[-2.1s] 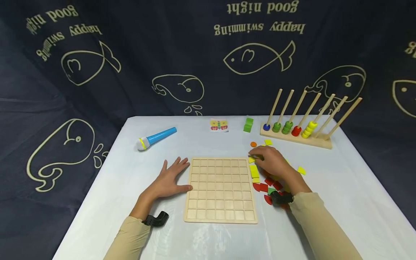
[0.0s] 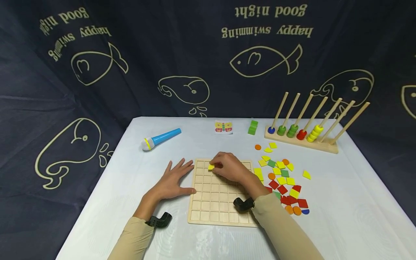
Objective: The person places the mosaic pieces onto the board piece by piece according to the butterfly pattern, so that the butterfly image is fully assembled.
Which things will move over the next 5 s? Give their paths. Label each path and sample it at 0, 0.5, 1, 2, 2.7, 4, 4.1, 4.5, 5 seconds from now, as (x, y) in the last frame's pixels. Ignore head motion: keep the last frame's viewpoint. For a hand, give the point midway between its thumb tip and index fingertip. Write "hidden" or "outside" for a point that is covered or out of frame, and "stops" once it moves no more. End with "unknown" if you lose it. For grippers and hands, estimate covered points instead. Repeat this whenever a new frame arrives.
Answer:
yellow mosaic tile: (211, 168) (200, 170) stops
yellow square mosaic tile: (263, 163) (263, 163) (263, 163) (263, 163) (263, 163) (248, 163) (245, 164) (232, 164) (216, 168)
right hand: (212, 168) (201, 170) (199, 173) (228, 166) (262, 164) (247, 163) (244, 164) (232, 165) (215, 168)

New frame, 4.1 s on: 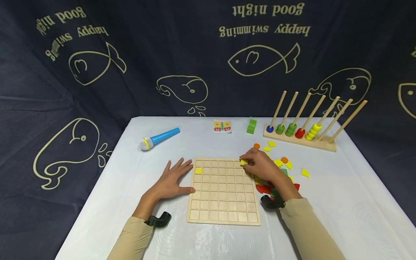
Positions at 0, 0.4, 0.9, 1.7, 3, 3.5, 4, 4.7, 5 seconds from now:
yellow square mosaic tile: (244, 162) (231, 163) (214, 167) (206, 171) stops
yellow quarter-circle mosaic tile: (266, 149) (266, 149) (266, 149) (266, 149) (266, 149) (266, 149) (266, 148) (264, 154) (260, 154)
right hand: (243, 163) (230, 164) (214, 167) (204, 172) (248, 157) (270, 148) (266, 149) (263, 155) (258, 154)

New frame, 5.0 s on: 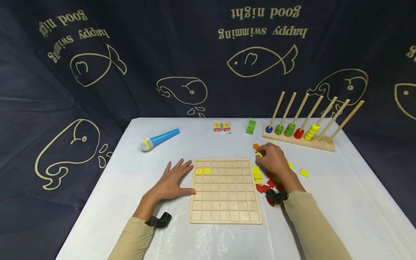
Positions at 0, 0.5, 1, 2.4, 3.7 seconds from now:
yellow quarter-circle mosaic tile: (259, 154) (237, 160) (220, 168) (214, 171) (214, 171)
right hand: (257, 154) (235, 161) (218, 169) (242, 147) (251, 152)

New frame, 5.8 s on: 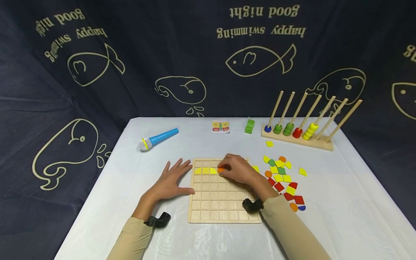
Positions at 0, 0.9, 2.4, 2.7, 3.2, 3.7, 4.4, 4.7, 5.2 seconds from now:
yellow quarter-circle mosaic tile: (266, 159) hidden (264, 161) (261, 162) (245, 165) (231, 171) stops
right hand: (219, 172) (248, 161) (266, 162) (263, 163) (246, 168) (233, 173) (234, 173) (243, 163) (269, 144)

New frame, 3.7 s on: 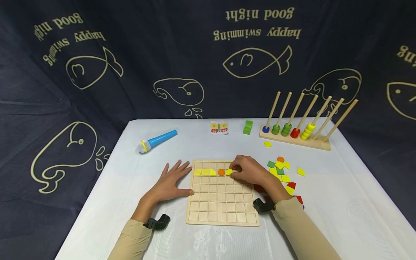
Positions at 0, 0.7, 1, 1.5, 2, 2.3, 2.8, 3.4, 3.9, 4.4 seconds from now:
yellow square mosaic tile: (268, 144) (268, 144) (268, 144) (268, 144) (267, 145) (266, 147) (251, 156) (242, 169) (237, 173) (237, 172)
right hand: (231, 174) (232, 173) (241, 164) (267, 145) (271, 145) (268, 147) (253, 156) (243, 170) stops

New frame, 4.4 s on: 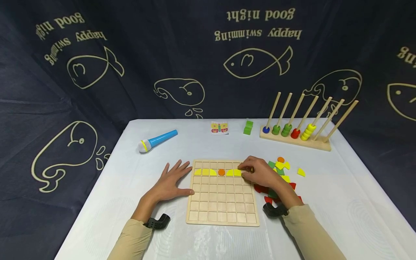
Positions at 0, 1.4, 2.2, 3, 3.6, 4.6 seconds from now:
yellow mosaic tile: hidden (261, 180) (263, 182) (262, 179) (249, 172) (246, 173)
right hand: (241, 172) (260, 183) (264, 184) (261, 181) (247, 172) (250, 171)

